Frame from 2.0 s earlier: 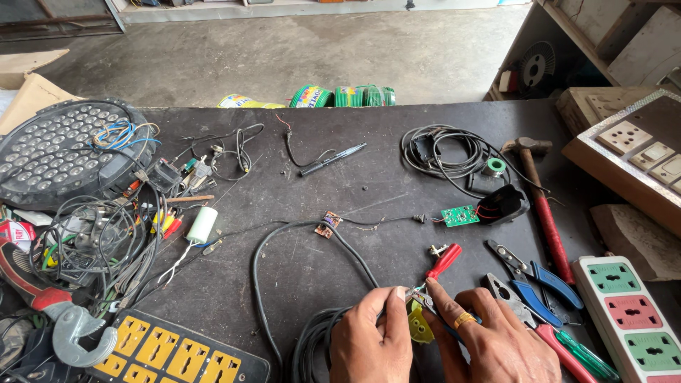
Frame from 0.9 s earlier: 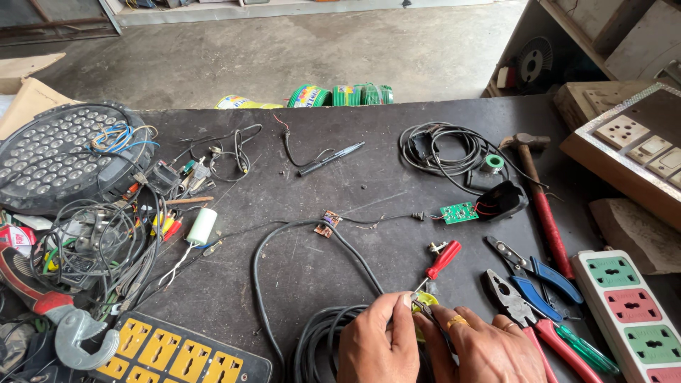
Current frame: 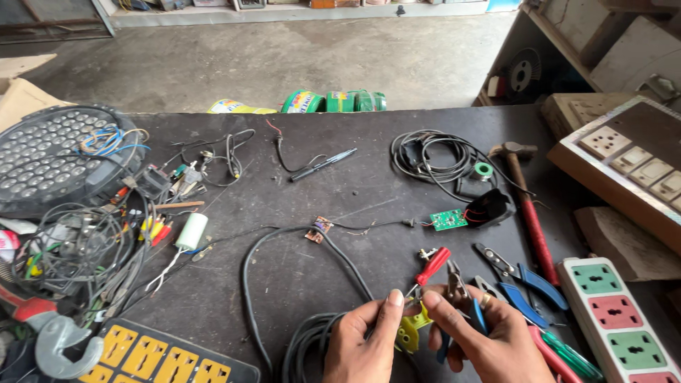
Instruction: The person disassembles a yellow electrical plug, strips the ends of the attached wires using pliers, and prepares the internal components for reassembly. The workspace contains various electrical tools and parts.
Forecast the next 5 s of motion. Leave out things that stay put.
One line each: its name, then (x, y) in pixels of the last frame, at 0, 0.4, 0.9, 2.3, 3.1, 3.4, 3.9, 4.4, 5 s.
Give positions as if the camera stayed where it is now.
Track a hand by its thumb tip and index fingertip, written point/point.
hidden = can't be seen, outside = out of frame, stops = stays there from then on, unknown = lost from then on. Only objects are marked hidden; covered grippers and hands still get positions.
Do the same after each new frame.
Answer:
dark grey coiled cable: (319, 330) (317, 331) (293, 347) (365, 353) (299, 345) (298, 340) (297, 333) (298, 341) (296, 341)
small blue-handled cutters: (461, 309) (459, 308) (460, 320) (467, 341) hidden hidden hidden hidden hidden
left hand: (397, 295)/(416, 310) (401, 298)/(399, 299) (406, 316)/(401, 302) (385, 299)/(396, 295) (420, 318)/(415, 300) (412, 310)/(408, 288) (396, 306)/(396, 291) (405, 305)/(405, 291) (402, 310)/(402, 300)
right hand: (430, 299)/(430, 307) (427, 306)/(424, 302) (426, 321)/(426, 301) (441, 331)/(459, 306) (445, 307)/(440, 313) (436, 302)/(427, 296) (419, 320)/(414, 302) (427, 311)/(425, 296) (422, 319)/(417, 294)

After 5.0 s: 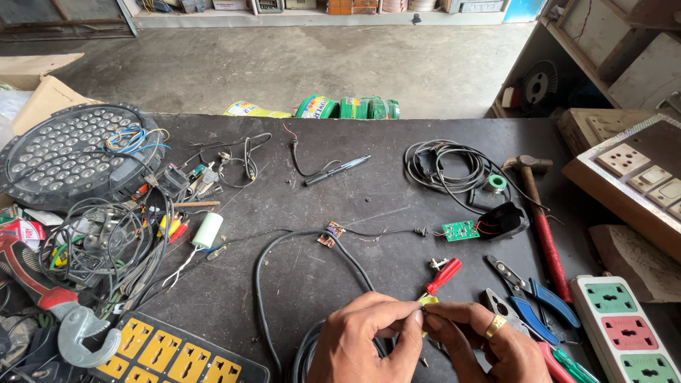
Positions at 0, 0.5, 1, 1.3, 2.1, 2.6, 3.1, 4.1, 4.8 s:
red-handled combination pliers: (527, 337) (527, 337) (527, 337) (527, 337) (527, 337) (527, 337) (527, 337) (529, 334) (460, 335)
left hand: (417, 317)/(417, 307) (416, 330)/(411, 317) (419, 311)/(422, 307) (422, 311)/(422, 314) (414, 310)/(419, 304) (442, 323)/(417, 322) (406, 309)/(402, 310) (399, 299)/(397, 301) (402, 299)/(399, 299)
right hand: (435, 327)/(432, 302) (450, 360)/(434, 326) (450, 316)/(444, 308) (448, 312)/(449, 308) (463, 309)/(453, 312) (443, 315)/(442, 301) (512, 343)/(529, 341) (503, 336)/(494, 283) (461, 349)/(449, 293)

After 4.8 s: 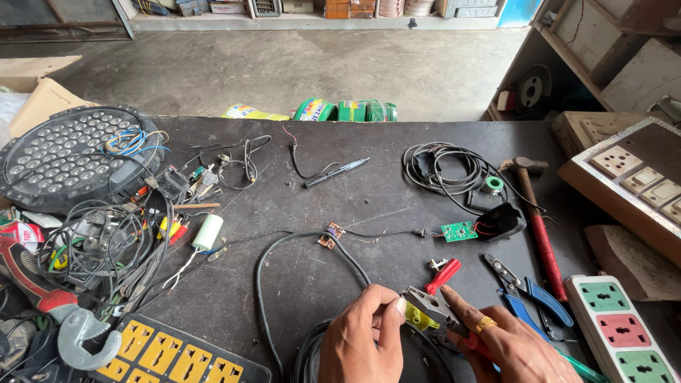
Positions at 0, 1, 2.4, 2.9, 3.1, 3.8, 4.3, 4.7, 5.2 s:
dark grey coiled cable: (314, 338) (331, 335) (327, 335) (331, 337) (335, 337) (339, 338) (342, 335) (331, 338) (328, 337)
red-handled combination pliers: (458, 330) (498, 317) (487, 318) (501, 328) (506, 329) (511, 330) (519, 324) (514, 330) (494, 330)
left hand: (400, 300)/(398, 300) (429, 318)/(423, 331) (423, 331)/(413, 333) (432, 337)/(425, 338) (433, 327)/(425, 325) (448, 321)/(440, 327) (443, 334)/(440, 341) (420, 308)/(418, 320) (416, 297)/(425, 318)
right hand: (458, 349)/(447, 294) (484, 329)/(467, 281) (484, 333)/(481, 293) (478, 334)/(491, 314) (474, 333)/(491, 313) (483, 331)/(497, 318) (495, 333)/(503, 316) (481, 333)/(489, 309) (464, 335)/(478, 304)

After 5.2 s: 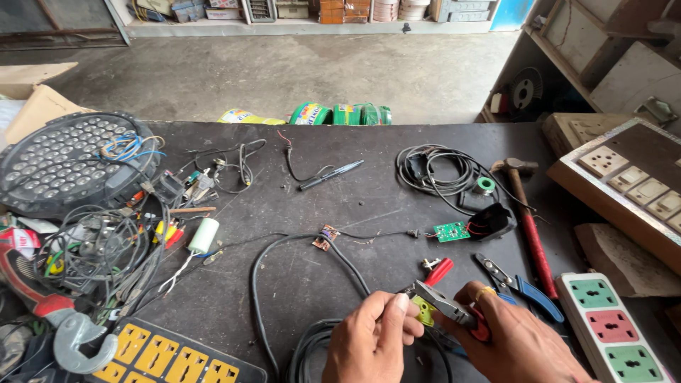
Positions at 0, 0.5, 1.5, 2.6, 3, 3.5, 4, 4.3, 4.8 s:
dark grey coiled cable: (317, 335) (318, 336) (329, 336) (333, 339) (322, 337) (304, 341) (303, 347) (302, 347) (296, 351)
red-handled combination pliers: (463, 316) (467, 311) (456, 323) (574, 259) (464, 323) (482, 327) (441, 356) (432, 353) (426, 352)
left hand: (403, 294)/(412, 314) (398, 308)/(380, 294) (415, 317)/(409, 330) (410, 321)/(409, 342) (412, 317)/(407, 294) (391, 308)/(390, 285) (395, 309)/(395, 289) stops
right hand: (451, 331)/(465, 300) (456, 325)/(469, 292) (435, 328)/(455, 320) (530, 260)/(550, 258) (448, 340)/(476, 338) (472, 341)/(480, 337) (436, 351)/(454, 335) (427, 355)/(448, 337) (412, 352)/(437, 338)

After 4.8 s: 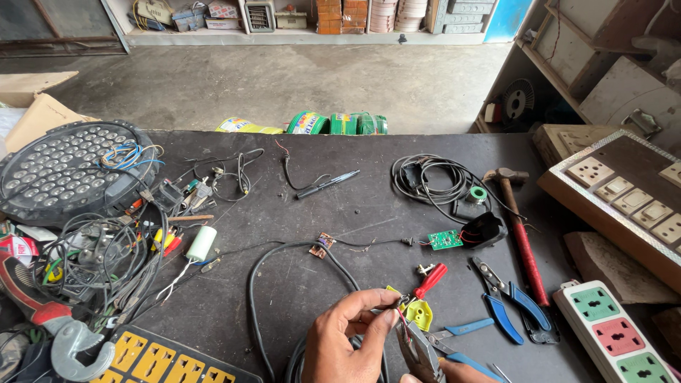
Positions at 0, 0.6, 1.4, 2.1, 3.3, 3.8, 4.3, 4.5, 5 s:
dark grey coiled cable: (297, 356) (304, 354) (336, 342) (338, 343) (336, 342) (334, 343) (338, 346) stops
red-handled combination pliers: (426, 360) (432, 351) (392, 333) (402, 345) (403, 340) (403, 340) (408, 345) (409, 348) (409, 357)
blue-handled wire stripper: (508, 299) (508, 299) (508, 299) (505, 301) (440, 312) (438, 312) (444, 316) (447, 319) (448, 323)
left hand: (393, 314)/(395, 293) (391, 307)/(381, 289) (405, 345)/(399, 339) (429, 352)/(408, 329) (427, 353)/(422, 339) (423, 351)/(418, 333) (426, 353)/(419, 335) (428, 361)/(417, 340) (427, 371)/(418, 364)
right hand: (412, 360)/(437, 347) (411, 350)/(433, 347) (501, 304)/(520, 291) (498, 329)/(522, 290) (420, 323)/(420, 271) (423, 317)/(426, 293) (431, 322)/(411, 288) (416, 304)/(429, 313) (406, 298)/(431, 309)

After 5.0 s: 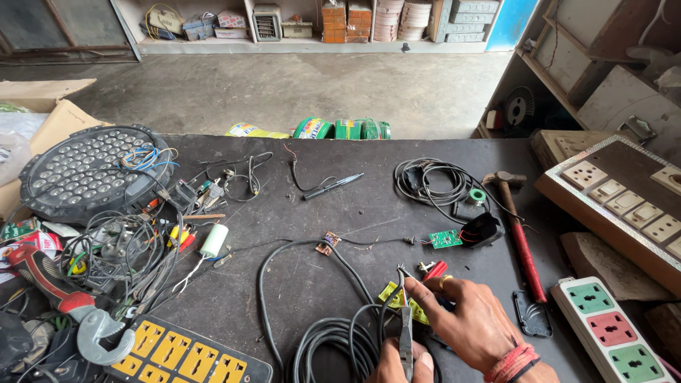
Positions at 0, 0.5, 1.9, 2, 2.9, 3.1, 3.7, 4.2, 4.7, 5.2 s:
blue-handled wire stripper: (438, 298) (435, 298) (447, 298) (440, 299) (436, 310) (436, 310) (434, 294) (435, 295) (438, 308) (525, 295)
left hand: (423, 359)/(415, 353) (425, 360)/(415, 356) (423, 352)/(419, 343) (423, 353)/(420, 343) (425, 360)/(425, 359) (428, 363)/(427, 356) (422, 356)/(420, 353) (414, 351)/(414, 337) (417, 351)/(414, 339) (420, 347)/(420, 334)
right hand: (403, 284)/(426, 296) (400, 282)/(423, 289) (444, 321)/(427, 272) (441, 322)/(424, 277) (436, 332)/(413, 288) (434, 325)/(421, 282) (436, 311)/(422, 267) (430, 306)/(423, 273) (443, 298)/(421, 268) (511, 305)/(521, 291)

